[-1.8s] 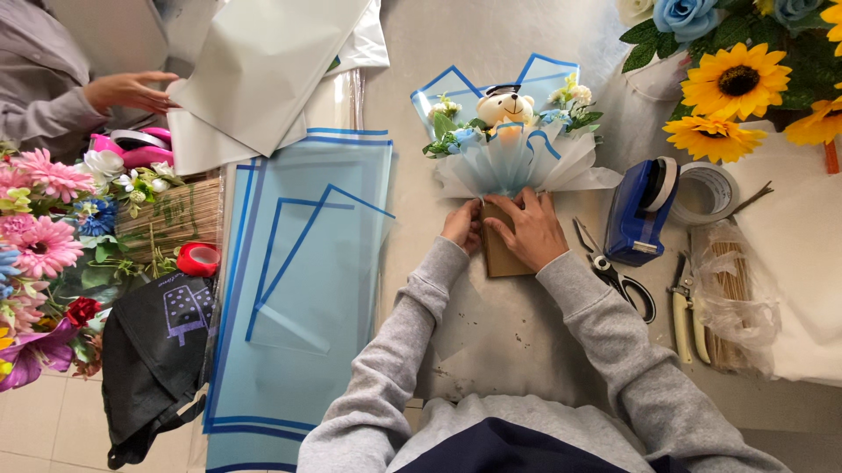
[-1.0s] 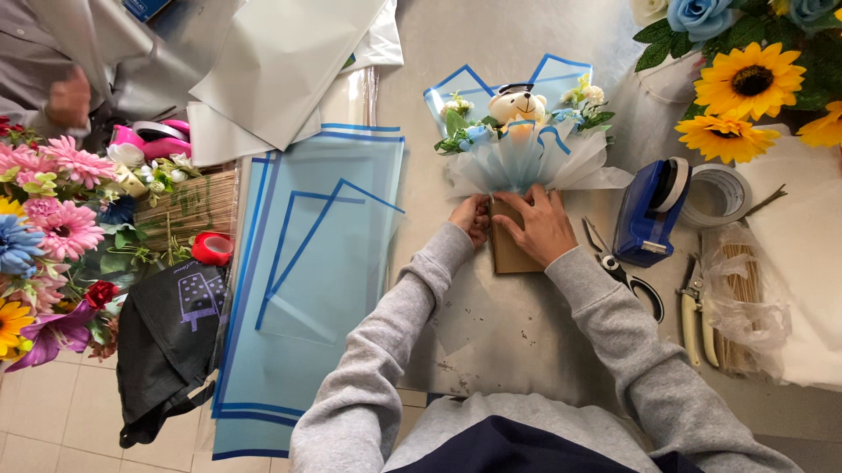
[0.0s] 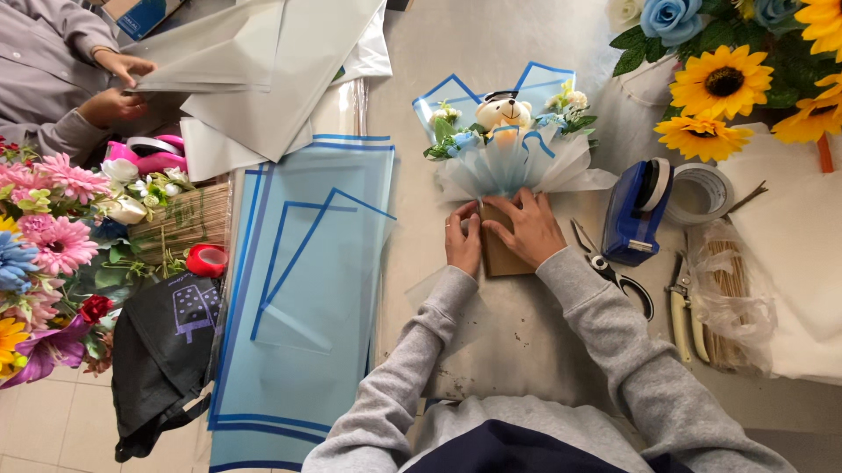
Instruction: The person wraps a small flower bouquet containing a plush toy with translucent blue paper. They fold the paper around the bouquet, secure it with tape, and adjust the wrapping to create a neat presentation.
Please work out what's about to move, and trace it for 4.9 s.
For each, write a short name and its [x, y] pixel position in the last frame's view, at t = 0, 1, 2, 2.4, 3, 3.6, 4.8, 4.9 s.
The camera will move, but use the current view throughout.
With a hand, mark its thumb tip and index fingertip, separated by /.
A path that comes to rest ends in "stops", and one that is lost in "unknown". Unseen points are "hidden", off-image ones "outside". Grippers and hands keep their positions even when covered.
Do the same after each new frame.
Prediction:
small translucent pale blue paper square: [458, 319] [458, 319] [458, 319] [458, 319] [460, 310] [460, 306] [518, 263] [515, 268]
left hand: [474, 216]/[472, 203] [462, 195]/[455, 179] [502, 172]/[521, 145] [507, 162]/[527, 133] [439, 290]/[423, 263] [444, 304]/[436, 294] [493, 293]/[488, 290] [503, 298]/[493, 295]
right hand: [485, 223]/[486, 199] [484, 226]/[485, 199] [484, 220]/[495, 191] [488, 230]/[492, 201] [515, 324]/[510, 314] [502, 331]/[496, 323] [536, 292]/[549, 293] [521, 300]/[534, 300]

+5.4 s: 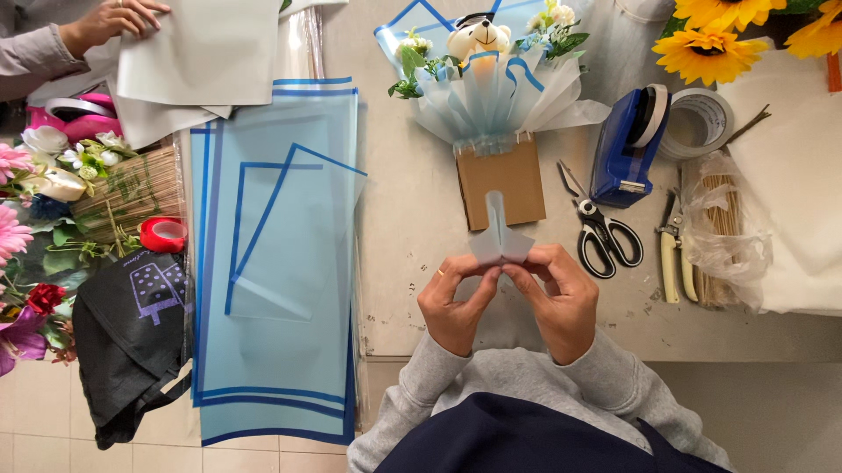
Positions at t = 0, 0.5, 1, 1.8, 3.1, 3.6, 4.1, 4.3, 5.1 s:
small translucent pale blue paper square: [499, 236] [501, 244] [490, 248] [488, 244] [489, 251] [487, 250] [486, 243] [491, 241] [495, 249]
left hand: [499, 268]/[490, 267] [494, 264]/[491, 264] [493, 267]/[483, 269] [489, 270]/[480, 266] [492, 272]/[487, 274] [486, 271]/[475, 269] [487, 271]/[443, 247] [489, 271]/[459, 255] [492, 272]/[481, 260]
right hand: [506, 265]/[514, 259] [504, 264]/[505, 260] [502, 268]/[506, 262] [495, 274]/[498, 268] stops

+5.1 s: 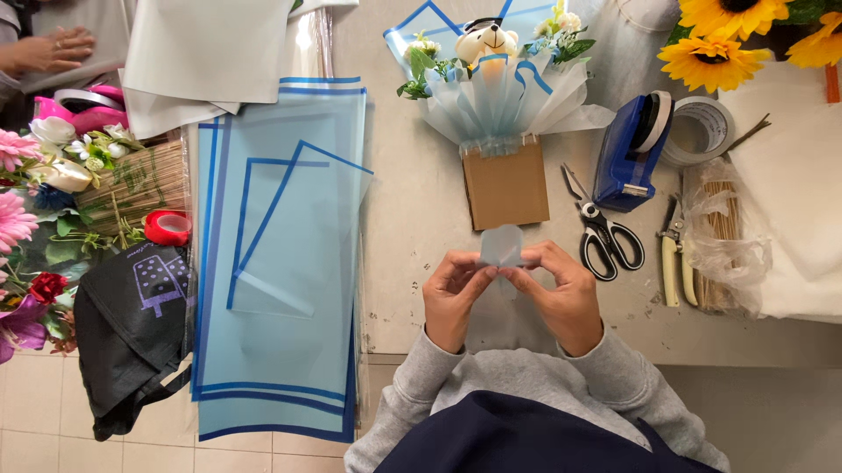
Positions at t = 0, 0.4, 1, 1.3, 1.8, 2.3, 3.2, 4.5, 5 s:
small translucent pale blue paper square: [501, 247] [501, 235] [500, 244] [492, 238] [490, 243] [502, 238] [503, 230] [514, 257] [465, 213]
left hand: [499, 269]/[488, 258] [507, 274]/[493, 270] [497, 266]/[487, 267] [502, 272]/[492, 268] [502, 275]/[491, 275] [506, 279]/[489, 258] [498, 266]/[491, 264] [502, 284]/[497, 277] [484, 244]/[480, 239]
right hand: [500, 269]/[506, 263] [501, 258]/[512, 257] [495, 268]/[516, 263] [500, 266]/[507, 266] [501, 266]/[521, 245] [505, 260]/[511, 260] [504, 258]/[512, 266] [524, 251]/[521, 195] [650, 187]/[656, 176]

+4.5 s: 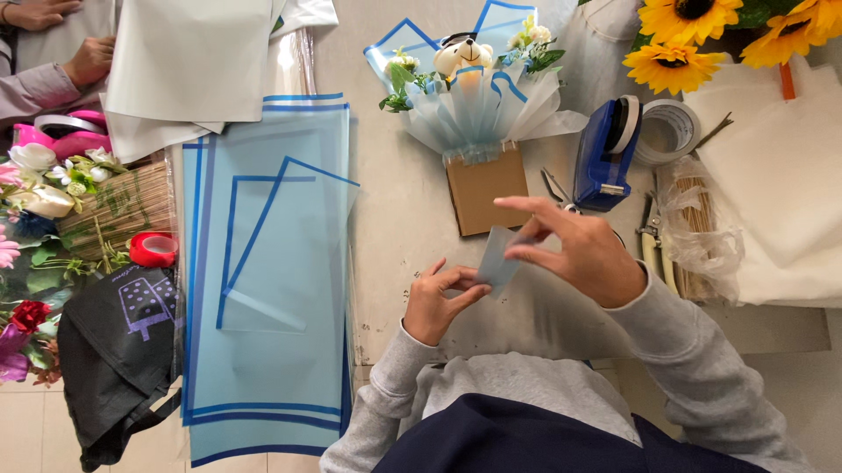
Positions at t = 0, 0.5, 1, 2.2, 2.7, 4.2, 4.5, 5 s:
small translucent pale blue paper square: [497, 260] [449, 222] [455, 202] [464, 206] [465, 207] [537, 134] [517, 109] [513, 106]
strip of clear tape: hidden hidden [609, 191] [516, 210] [514, 206] hidden hidden hidden
left hand: [488, 288]/[483, 281] [470, 251]/[465, 246] [481, 230]/[478, 226] [510, 202]/[499, 195] [507, 206]/[502, 202] [516, 186]/[510, 174] [488, 154]/[486, 142] [494, 169]/[511, 150]
right hand: [505, 253]/[499, 199] [624, 188]/[629, 178] [619, 185]/[623, 186] [518, 216]/[514, 212] [514, 214]/[516, 210] [512, 181]/[535, 163] [512, 140]/[539, 115] [509, 139]/[537, 115]

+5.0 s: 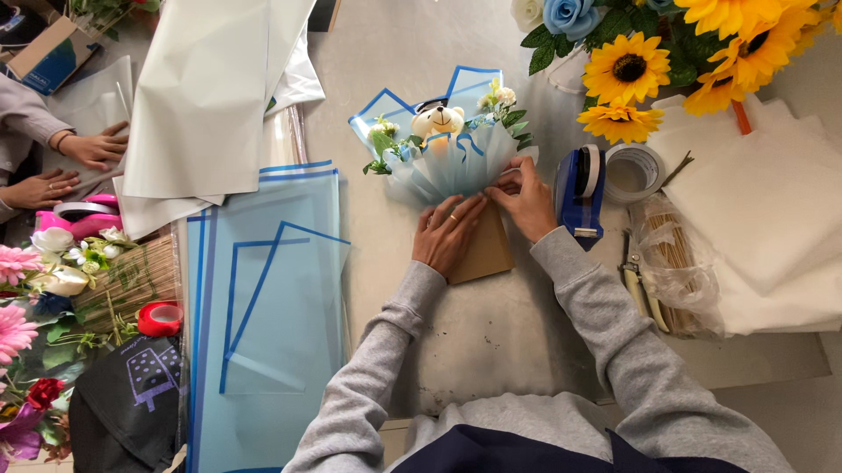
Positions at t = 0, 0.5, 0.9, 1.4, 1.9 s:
right hand: [484, 189]/[509, 165] [483, 189]/[501, 173] [487, 184]/[500, 168] [549, 197]/[559, 195] [587, 222]/[592, 216]

